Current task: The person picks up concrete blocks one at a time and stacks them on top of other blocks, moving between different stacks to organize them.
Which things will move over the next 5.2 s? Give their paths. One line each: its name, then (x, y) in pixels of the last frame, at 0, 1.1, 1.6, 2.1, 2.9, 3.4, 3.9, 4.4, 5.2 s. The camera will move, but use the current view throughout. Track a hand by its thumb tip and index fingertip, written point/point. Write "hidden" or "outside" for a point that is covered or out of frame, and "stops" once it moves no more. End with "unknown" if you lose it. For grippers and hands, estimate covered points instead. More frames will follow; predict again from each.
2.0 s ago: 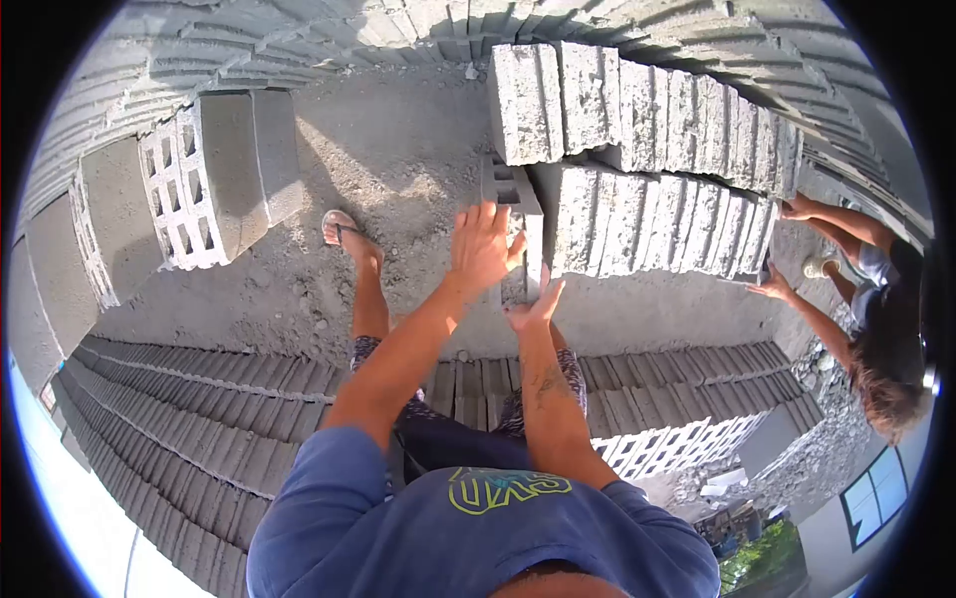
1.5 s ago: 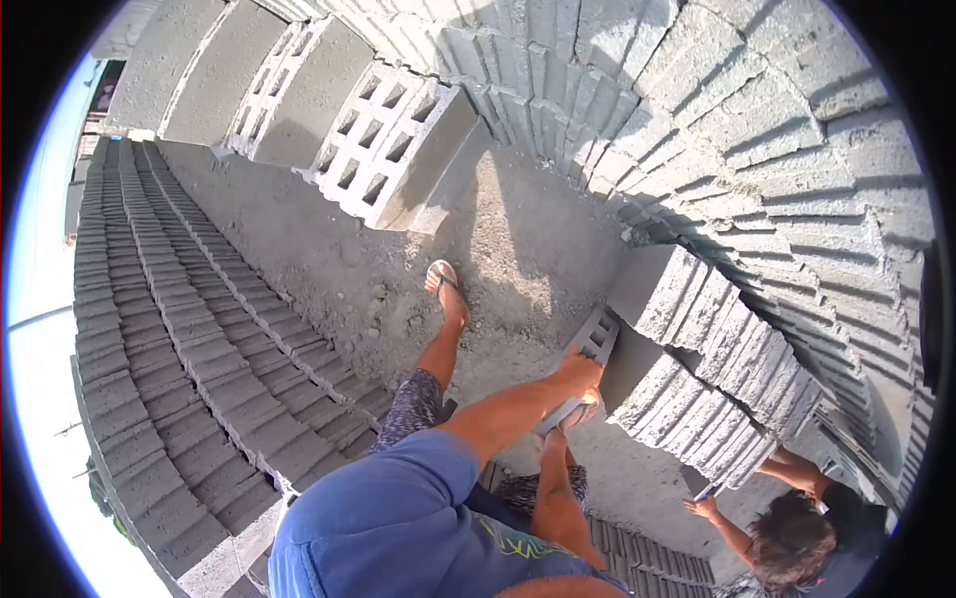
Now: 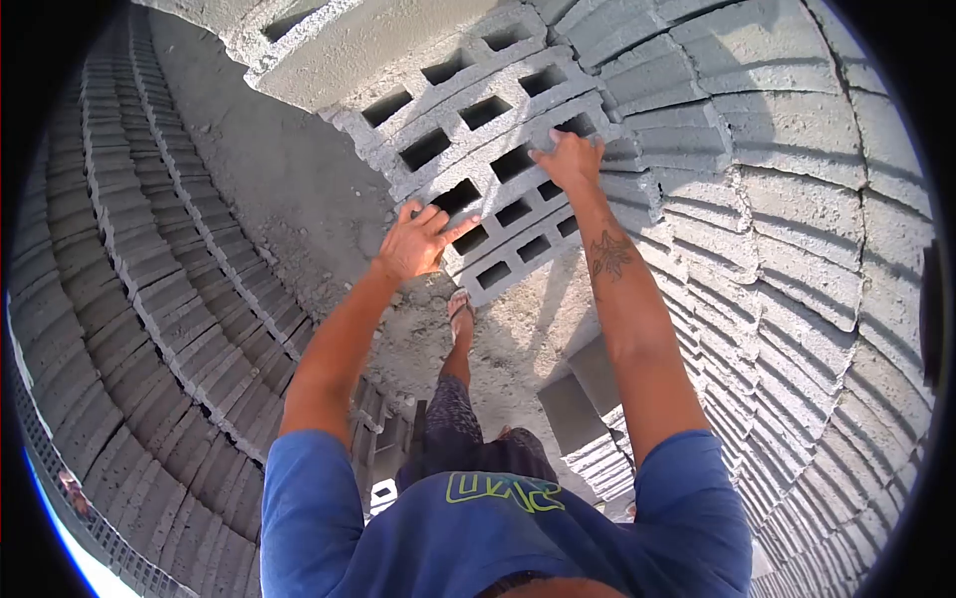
gray hollow concrete block: (597, 375) (597, 372) (571, 380) (519, 412) (512, 254) (527, 208) (519, 190) stops
gray hollow concrete block: (572, 414) (572, 414) (572, 414) (572, 414) (572, 414) (572, 414) (572, 414) (561, 428) (543, 411)
left hand: (440, 249)/(479, 218) (645, 401)/(639, 381) (596, 399)/(595, 375) (560, 455)/(588, 442) (456, 367)/(511, 340) (477, 289)/(517, 268) (608, 436)/(611, 421) (589, 453)/(599, 439) (550, 460)/(563, 439)
right hand: (537, 154)/(554, 136) (551, 495)/(538, 485) (560, 487)/(554, 479) (588, 392)/(597, 383) (548, 254)/(567, 236) (556, 253)/(580, 234) (565, 471)/(544, 460) (561, 471)/(552, 452) (584, 428)/(590, 416)

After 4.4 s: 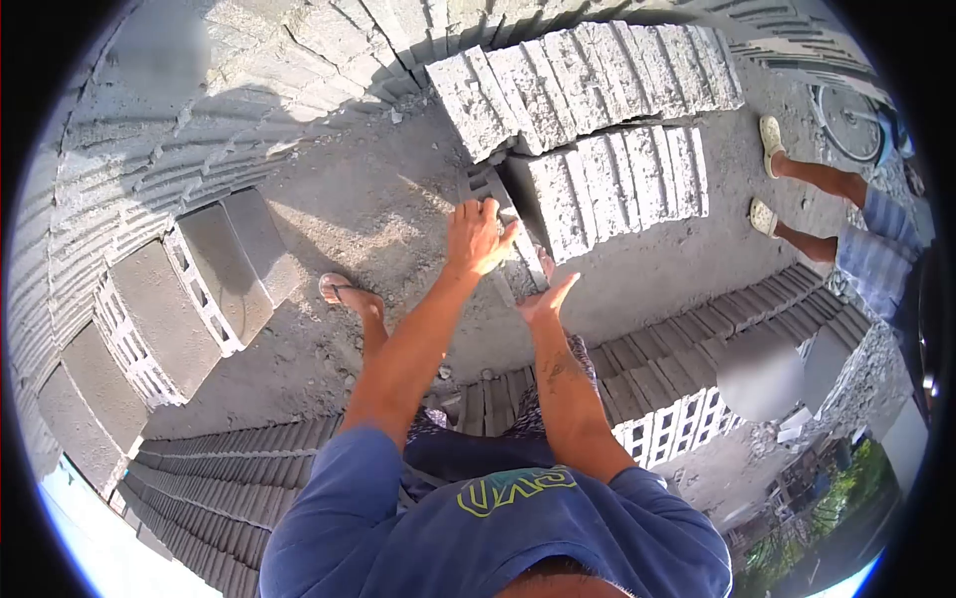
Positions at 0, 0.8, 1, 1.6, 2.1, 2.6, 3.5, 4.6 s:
gray hollow concrete block: (506, 233) (352, 318) (275, 406) (134, 490) (100, 396) stops
gray hollow concrete block: (556, 206) (556, 206) (556, 206) (556, 206) (556, 206) (556, 206) (556, 206) (538, 243)
left hand: (515, 229)/(491, 199) (355, 373)/(341, 332) (266, 473)/(254, 444) (161, 556)/(133, 534) (123, 432)/(105, 430) (122, 434)/(105, 431) (165, 375)/(157, 356) (557, 260)/(553, 218)
right hand: (575, 273)/(543, 264) (329, 294)/(343, 258) (264, 367)/(266, 306) (116, 473)/(92, 447) (86, 398)/(74, 391) (86, 401)/(73, 391) (515, 430)/(543, 418) (563, 296)/(549, 285)

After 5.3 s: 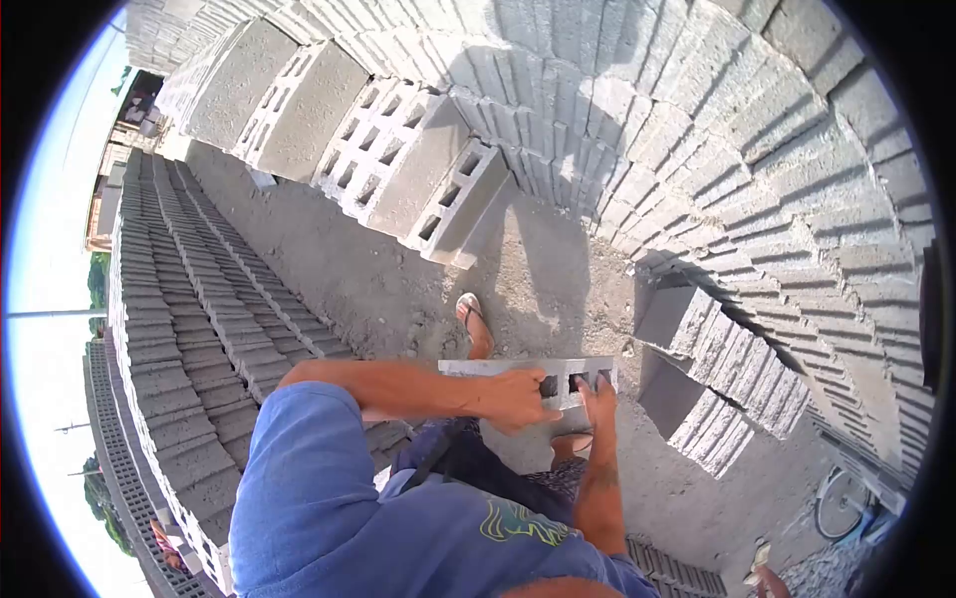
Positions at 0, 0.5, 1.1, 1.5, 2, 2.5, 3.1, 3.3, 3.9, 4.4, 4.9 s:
gray hollow concrete block: (535, 387) (293, 198) (320, 110) stops
gray hollow concrete block: (677, 320) (677, 320) (677, 320) (677, 320) (677, 320) (677, 320) (662, 345) (642, 343) (515, 353) (342, 138) (346, 121)
left hand: (514, 421)/(559, 413) (227, 264)/(245, 214) (286, 155)/(279, 127) (288, 157)/(283, 129) (293, 156)/(283, 129) (629, 303)/(630, 296) (695, 339)/(693, 317) (653, 365)/(667, 332) (482, 366)/(536, 353) (275, 222)/(282, 175) (299, 181)/(298, 143)
right hand: (580, 383)/(596, 377) (317, 177)/(345, 167) (311, 93)/(326, 79) (307, 92)/(323, 78) (524, 251)/(532, 254) (690, 392)/(663, 383) (681, 391)/(660, 376) (629, 386)/(642, 389) (558, 344)/(571, 340) (336, 114)/(356, 101) (333, 97)/(346, 88)

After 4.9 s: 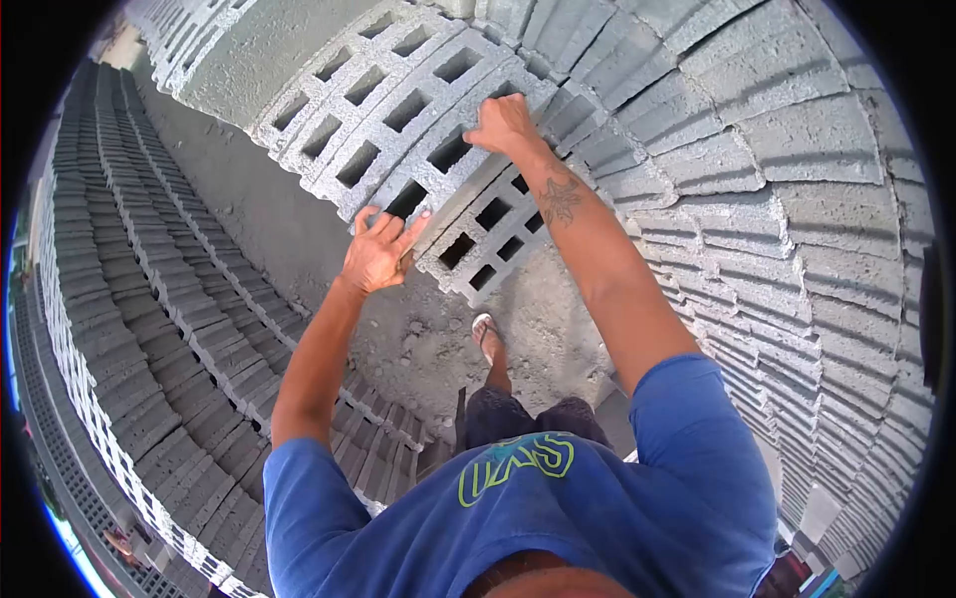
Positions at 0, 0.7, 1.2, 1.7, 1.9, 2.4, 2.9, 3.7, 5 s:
gray hollow concrete block: (654, 393) (654, 393) (653, 394) (630, 391) (614, 405) (602, 440) (539, 347) (501, 181) hidden
gray hollow concrete block: (638, 442) (638, 442) (638, 442) (638, 442) (638, 442) (638, 442) hidden hidden (644, 461)
left hand: (405, 253)/(428, 212) (645, 411)/(649, 399) (686, 398)/(682, 378) (645, 394)/(644, 373) (625, 435)/(635, 416) (611, 480)/(638, 468) (488, 446)/(536, 412) (464, 286)/(485, 254) (643, 438)/(647, 425)
right hand: (468, 134)/(486, 126) (640, 462)/(621, 455) (644, 434)/(643, 416) (639, 423)/(625, 412) (594, 439)/(589, 426) (621, 437)/(625, 430) (572, 333)/(587, 318) (564, 258)/(583, 230) (628, 470)/(614, 456)

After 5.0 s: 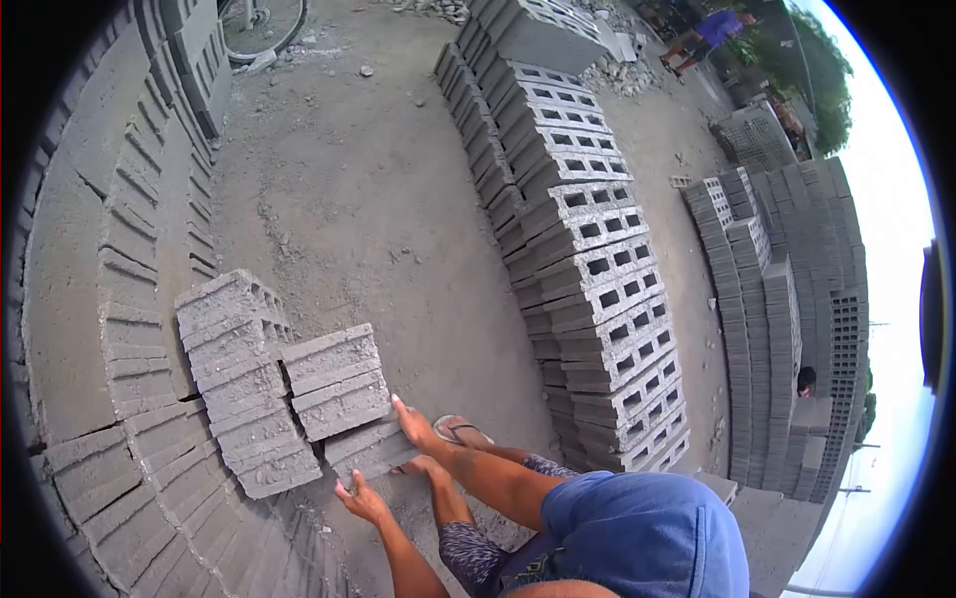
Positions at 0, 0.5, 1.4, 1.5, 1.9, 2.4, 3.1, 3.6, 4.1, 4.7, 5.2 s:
gray hollow concrete block: (372, 448) (404, 445) outside outside outside outside outside stops
gray hollow concrete block: (281, 474) (281, 474) (281, 474) (281, 474) (281, 474) (281, 474) (281, 474) (281, 474) (281, 474) (283, 473) (327, 492)
left hand: (355, 472)/(338, 478) (388, 450)/(355, 450) outside outside unknown
right hand: (396, 396)/(401, 408) (436, 424)/(438, 422) outside outside unknown

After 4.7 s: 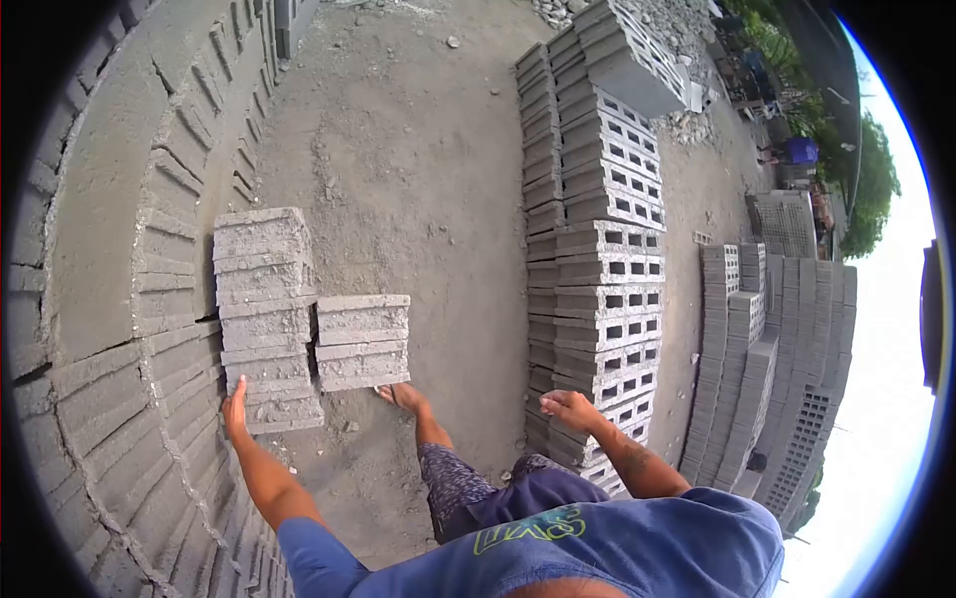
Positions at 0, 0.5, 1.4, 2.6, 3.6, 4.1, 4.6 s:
gray hollow concrete block: (279, 413) (314, 438) (407, 530) outside outside outside outside
left hand: (242, 377)/(234, 390) (291, 450)/(286, 443) (446, 549)/(413, 543) outside outside outside outside
right hand: (545, 402)/(544, 403) (550, 413)/(551, 413) (465, 469)/(451, 455) outside outside stops

